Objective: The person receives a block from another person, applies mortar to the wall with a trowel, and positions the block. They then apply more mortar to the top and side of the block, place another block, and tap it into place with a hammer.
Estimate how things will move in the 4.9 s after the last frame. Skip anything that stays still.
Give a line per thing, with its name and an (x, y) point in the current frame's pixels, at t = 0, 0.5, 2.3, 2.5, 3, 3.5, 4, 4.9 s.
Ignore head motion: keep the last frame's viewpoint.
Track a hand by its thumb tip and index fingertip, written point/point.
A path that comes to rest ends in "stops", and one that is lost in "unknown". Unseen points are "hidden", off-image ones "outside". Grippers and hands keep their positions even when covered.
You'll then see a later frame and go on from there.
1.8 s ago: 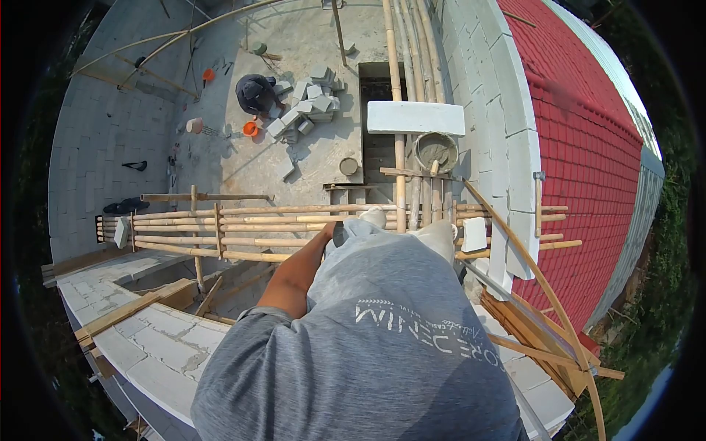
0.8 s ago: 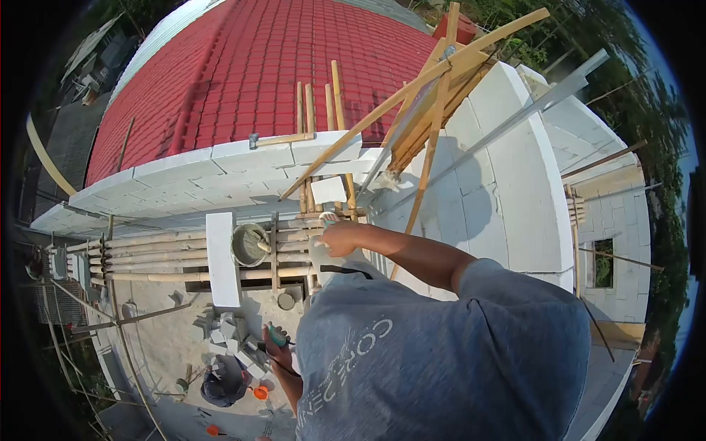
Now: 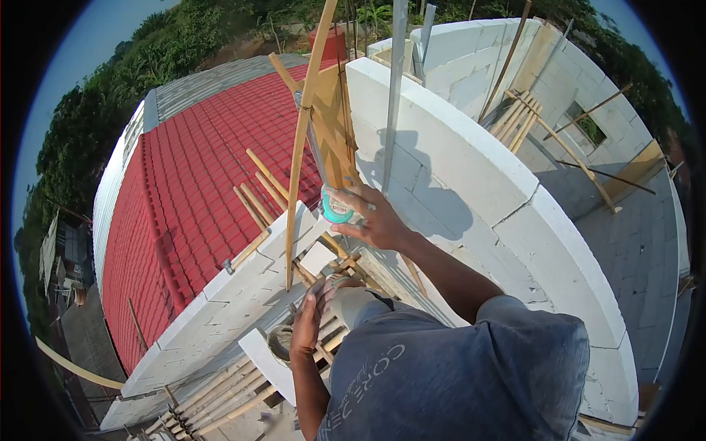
small round teal and pink container: (336, 206) (456, 103) (444, 90) stops
left hand: (308, 294)/(317, 278) (331, 353)/(335, 352) (351, 363)/(357, 363) (353, 366)/(358, 367) (356, 367)/(360, 368) (352, 366)/(358, 367) (356, 367)/(358, 367) (354, 372)/(359, 371)
right hand: (341, 229)/(335, 189) (447, 105)/(460, 86) (433, 100)/(445, 77) (428, 105)/(445, 79) (427, 107)/(448, 81) unknown

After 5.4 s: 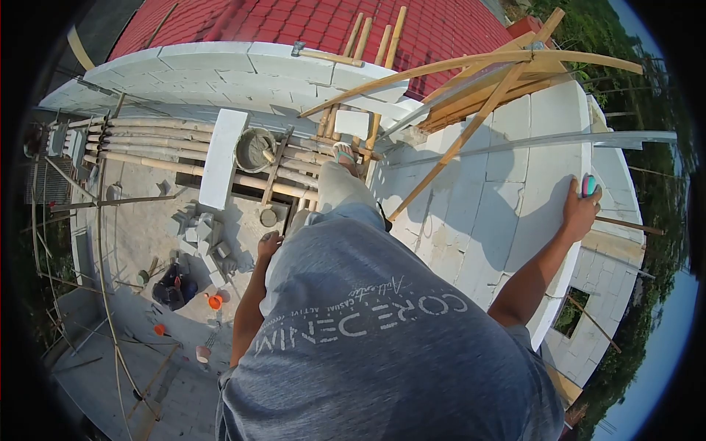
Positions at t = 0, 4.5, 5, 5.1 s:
small round teal and pink container: (588, 185) (605, 205) stops

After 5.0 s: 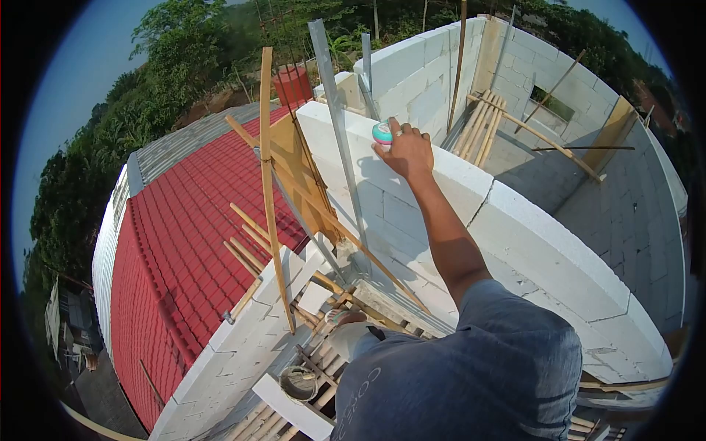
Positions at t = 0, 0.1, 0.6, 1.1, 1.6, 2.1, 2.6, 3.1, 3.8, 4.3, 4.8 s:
small round teal and pink container: (383, 135) (382, 135) (370, 153) (343, 210) (343, 210) hidden hidden hidden hidden hidden hidden
cut light-grey concrete block: hidden hidden hidden hidden hidden hidden hidden outside outside outside (380, 438)
right hand: (377, 142)/(393, 117) (377, 142)/(393, 118) (377, 126)/(396, 98) (329, 295)/(315, 281) (359, 291)/(353, 288) (337, 314)/(336, 310) (356, 330)/(342, 327) (366, 328)/(341, 329) (361, 327)/(342, 327) (362, 319)/(343, 321) (358, 325)/(342, 327)

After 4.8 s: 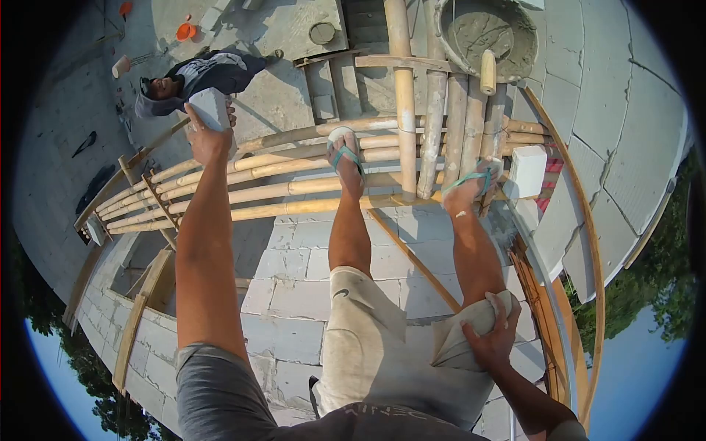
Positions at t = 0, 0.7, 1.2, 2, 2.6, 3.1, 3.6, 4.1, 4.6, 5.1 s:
cut light-grey concrete block: (210, 110) (451, 208) (458, 231) hidden hidden hidden hidden hidden hidden hidden
wooden-handled trowel: (488, 57) (491, 51) (499, 64) (575, 176) (577, 158) (578, 159) (606, 178) (617, 152) (638, 167) (594, 163)
left hand: (231, 121)/(187, 101) (382, 229)/(321, 171) (393, 228)/(352, 202) (449, 87)/(438, 72) (475, 89)/(423, 22) (475, 37)/(446, 32) (490, 72)/(487, 65) (523, 109)/(524, 22) (583, 152)/(592, 42) (559, 117)/(538, 13)
right hand: (471, 323)/(496, 293) (469, 60)/(496, 55) (491, 69)/(488, 82) (571, 230)/(566, 194) (576, 207)/(565, 177) (576, 210)/(565, 180) (595, 235)/(588, 199) (603, 206)/(610, 177) (620, 207)/(643, 193) (579, 196)/(596, 184)

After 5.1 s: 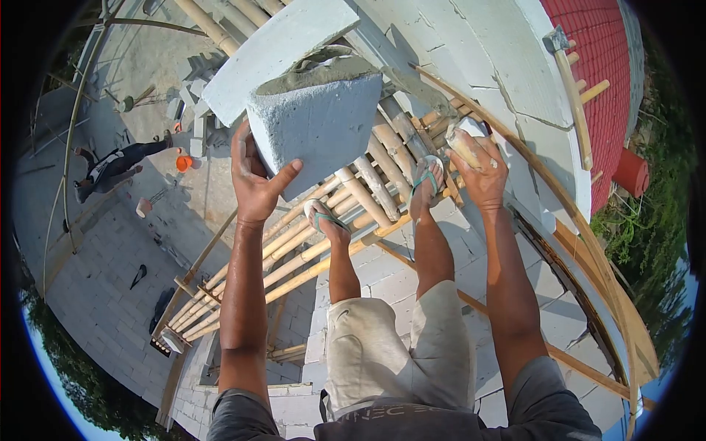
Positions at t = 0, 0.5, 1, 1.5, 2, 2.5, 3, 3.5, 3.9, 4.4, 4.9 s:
cut light-grey concrete block: (316, 123) (244, 134) (273, 134) (299, 125) (269, 122) (262, 107) (256, 102) (272, 110) (399, 100) (628, 177) (671, 258)
wooden-handled trowel: (443, 116) (352, 99) (363, 116) (393, 103) (361, 112) (374, 133) (378, 148) hidden hidden hidden hidden
left hand: (301, 160)/(262, 114) (243, 178)/(199, 161) (272, 151)/(233, 138) (282, 134)/(266, 126) (228, 164)/(241, 152) (226, 147)/(233, 127) (225, 136)/(230, 120) (238, 164)/(243, 129) (347, 215)/(311, 125) (623, 151)/(647, 290) unknown
right hand: (452, 153)/(457, 131) (348, 104)/(363, 104) (365, 124)/(367, 123) (402, 128)/(404, 113) (369, 155)/(382, 124) (374, 175)/(390, 149) (379, 189)/(391, 166) (323, 200)/(339, 128) (436, 208)/(434, 124) (592, 253)/(595, 208) (633, 294)/(636, 229)

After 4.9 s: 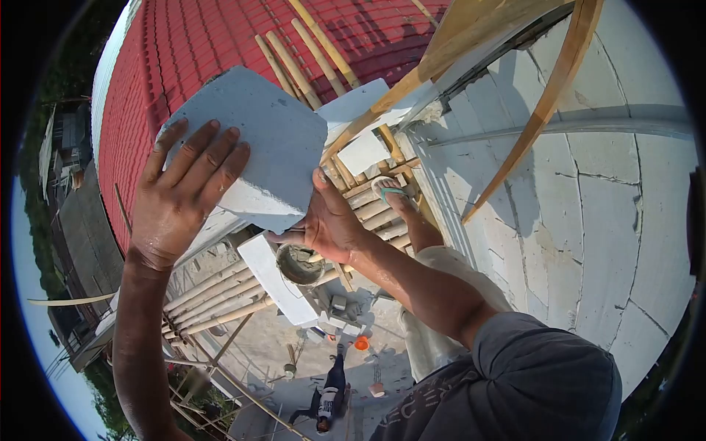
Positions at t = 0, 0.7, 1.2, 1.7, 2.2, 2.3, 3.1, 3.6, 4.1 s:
cut light-grey concrete block: (254, 143) (385, 33) (424, 47) (436, 61) (424, 78) (422, 80) (413, 85) (416, 81) (418, 80)
left hand: (213, 177)/(241, 140) (379, 46)/(368, 5) (412, 53)/(396, 23) (439, 69)/(420, 30) (426, 82)/(407, 47) (428, 82)/(413, 52) (405, 78)/(400, 72) (400, 77)/(392, 74) (414, 81)/(410, 80)
right hand: (318, 170)/(278, 175) (457, 227)/(455, 219) (444, 250)/(444, 243) (445, 253)/(444, 249) (442, 236)/(443, 231) (451, 183)/(451, 180) (448, 70)/(448, 70) stops

